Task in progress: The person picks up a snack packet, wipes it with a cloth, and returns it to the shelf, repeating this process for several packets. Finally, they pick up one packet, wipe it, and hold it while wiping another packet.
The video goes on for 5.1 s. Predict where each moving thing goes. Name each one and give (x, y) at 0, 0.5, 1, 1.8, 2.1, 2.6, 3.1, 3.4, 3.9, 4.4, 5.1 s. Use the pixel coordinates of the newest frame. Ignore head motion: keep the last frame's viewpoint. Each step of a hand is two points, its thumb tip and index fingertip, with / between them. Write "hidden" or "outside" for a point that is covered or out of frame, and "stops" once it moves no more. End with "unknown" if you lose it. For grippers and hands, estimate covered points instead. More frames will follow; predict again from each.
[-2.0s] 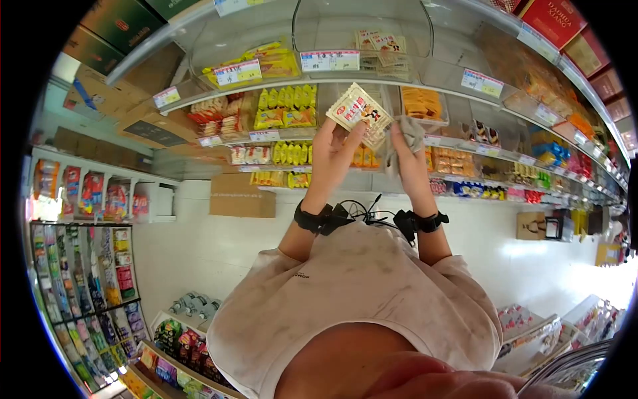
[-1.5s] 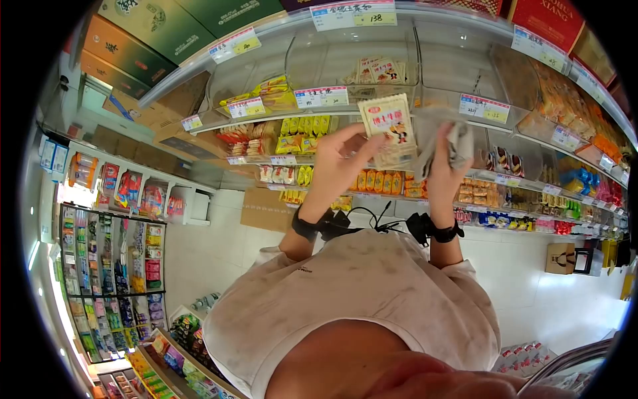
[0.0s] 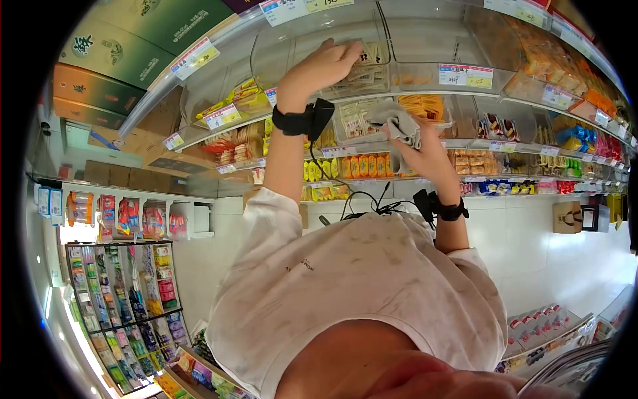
gray cloth: (397, 122) (405, 133) (407, 138) (409, 128) (383, 108) (354, 118) (359, 122) (369, 111) (379, 113) (410, 124) (323, 177)
cream snack packet with red lettering: (357, 55) (359, 55) (343, 50) stops
cream snack packet with red lettering: hidden hidden hidden hidden hidden hidden hidden hidden (354, 114) (386, 143) (321, 191)
left hand: (358, 48)/(355, 49) (361, 45)/(354, 54) (311, 33)/(307, 27) (332, 51)/(328, 54) (348, 129)/(350, 126) (362, 162)/(353, 136) (361, 159)/(353, 137) (350, 144)/(346, 133) (362, 121)/(356, 116) (386, 145)/(386, 141) (330, 194)/(328, 171)
right hand: (392, 138)/(392, 116) (397, 149)/(400, 125) (403, 153)/(402, 133) (399, 127)/(400, 124) (372, 110)/(376, 109) (347, 119)/(366, 121) (367, 134)/(368, 125) (376, 120)/(373, 109) (376, 125)/(378, 106) (408, 120)/(399, 116) (315, 188)/(317, 170)

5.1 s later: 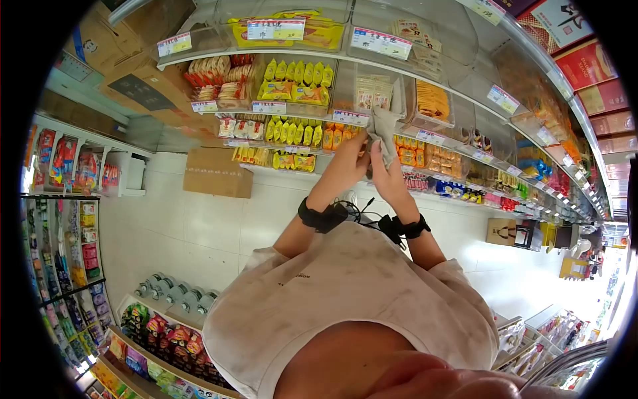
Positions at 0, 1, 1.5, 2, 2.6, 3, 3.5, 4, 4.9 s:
gray cloth: (383, 133) (465, 169) (509, 185) (520, 186) (504, 184) (468, 148) (430, 136) (398, 125) (485, 101)
cream snack packet with red lettering: (367, 148) (430, 162) (469, 166) (469, 165) (468, 164) (438, 177) (389, 126) (388, 156) (419, 71)
left hand: (370, 154)/(374, 130) (459, 156)/(458, 160) (497, 180)/(493, 157) (519, 208)/(509, 185) (489, 188)/(478, 169) (478, 206)/(475, 180) (372, 145)/(351, 120) (391, 161)/(393, 141) (448, 87)/(444, 62)
right hand: (372, 142)/(373, 125) (458, 190)/(457, 160) (504, 192)/(499, 187) (517, 197)/(518, 174) (492, 194)/(492, 186) (473, 168)/(452, 158) (416, 141)/(408, 143) (405, 123)/(394, 116) (466, 105)/(481, 93)

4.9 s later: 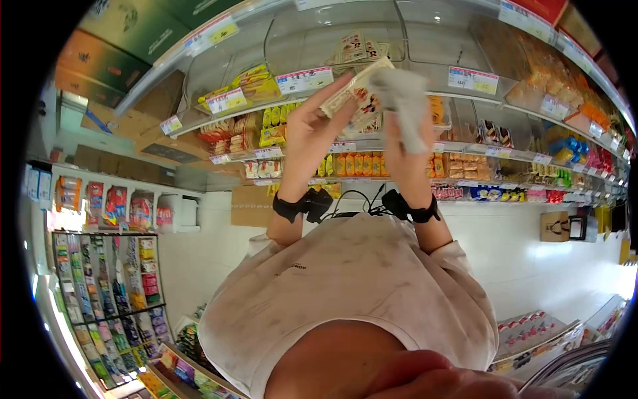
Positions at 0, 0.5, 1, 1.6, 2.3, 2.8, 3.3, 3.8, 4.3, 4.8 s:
gray cloth: (404, 100) (355, 78) (412, 97) (341, 140) (314, 190) (375, 188) (448, 222) (474, 222) (460, 188) (357, 204)
cream snack packet with red lettering: (355, 90) (341, 29) (358, 50) stops
left hand: (350, 106)/(345, 78) (343, 35)/(348, 28) (365, 54)/(371, 53) (317, 139)/(313, 144) (296, 181)/(297, 169) (352, 188)/(360, 182) (434, 193)/(442, 201) (477, 222)/(476, 213) (408, 188)/(418, 184) (341, 205)/(347, 189)
right hand: (383, 115)/(391, 94) (358, 102)/(352, 75) (410, 102)/(408, 87) (366, 144)/(367, 138) (341, 194)/(346, 175) (389, 203)/(398, 182) (469, 220)/(476, 210) (480, 211)/(491, 190) (457, 199)/(454, 191) (351, 194)/(364, 169)

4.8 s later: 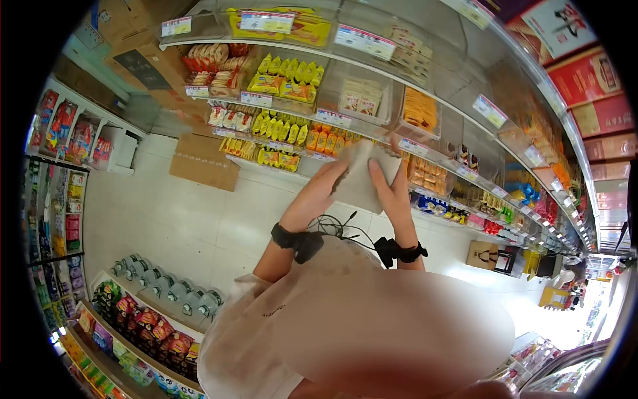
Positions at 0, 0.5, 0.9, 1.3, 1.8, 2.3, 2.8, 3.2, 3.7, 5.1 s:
gray cloth: (367, 175) (373, 160) (388, 94) (365, 99) (366, 102) (380, 101) (405, 105) (406, 111) (384, 120) (431, 152)
cream snack packet with red lettering: hidden hidden hidden hidden hidden hidden (376, 96) (383, 111) (364, 123) (420, 162)
left hand: (348, 172)/(354, 158) (334, 146)/(340, 145) (368, 139)/(366, 113) (365, 141)/(362, 110) (367, 141)/(364, 111) (371, 111)/(365, 95) (374, 94)/(369, 93) (381, 107)/(373, 108) (357, 121)/(359, 111) (434, 177)/(427, 157)
right hand: (374, 162)/(384, 144) (388, 151)/(384, 147) (377, 96)/(383, 89) (364, 106)/(363, 92) (370, 112)/(366, 95) (389, 113)/(387, 89) (395, 101)/(402, 93) (398, 107)/(397, 102) (376, 110)/(379, 98) (445, 157)/(432, 145)

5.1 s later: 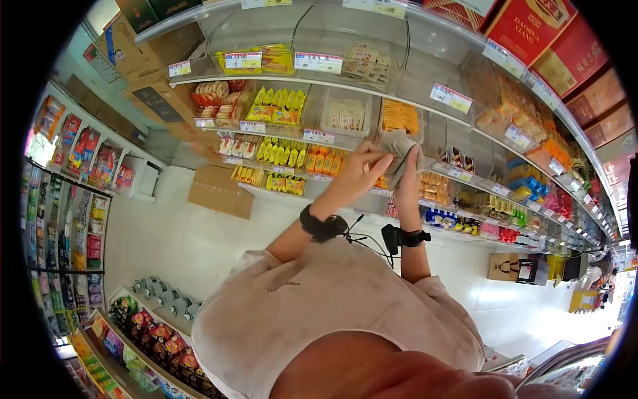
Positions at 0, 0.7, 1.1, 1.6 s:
gray cloth: (399, 150) (448, 164) (468, 179) (464, 193)
cream snack packet with red lettering: (384, 158) (429, 180) (453, 193) (437, 191)
left hand: (392, 165)/(387, 151) (454, 172)/(448, 165) (462, 195)/(457, 185) (439, 192)/(436, 187)
right hand: (412, 151)/(401, 143) (443, 184)/(433, 170) (475, 176)/(462, 171) (456, 185)/(449, 182)

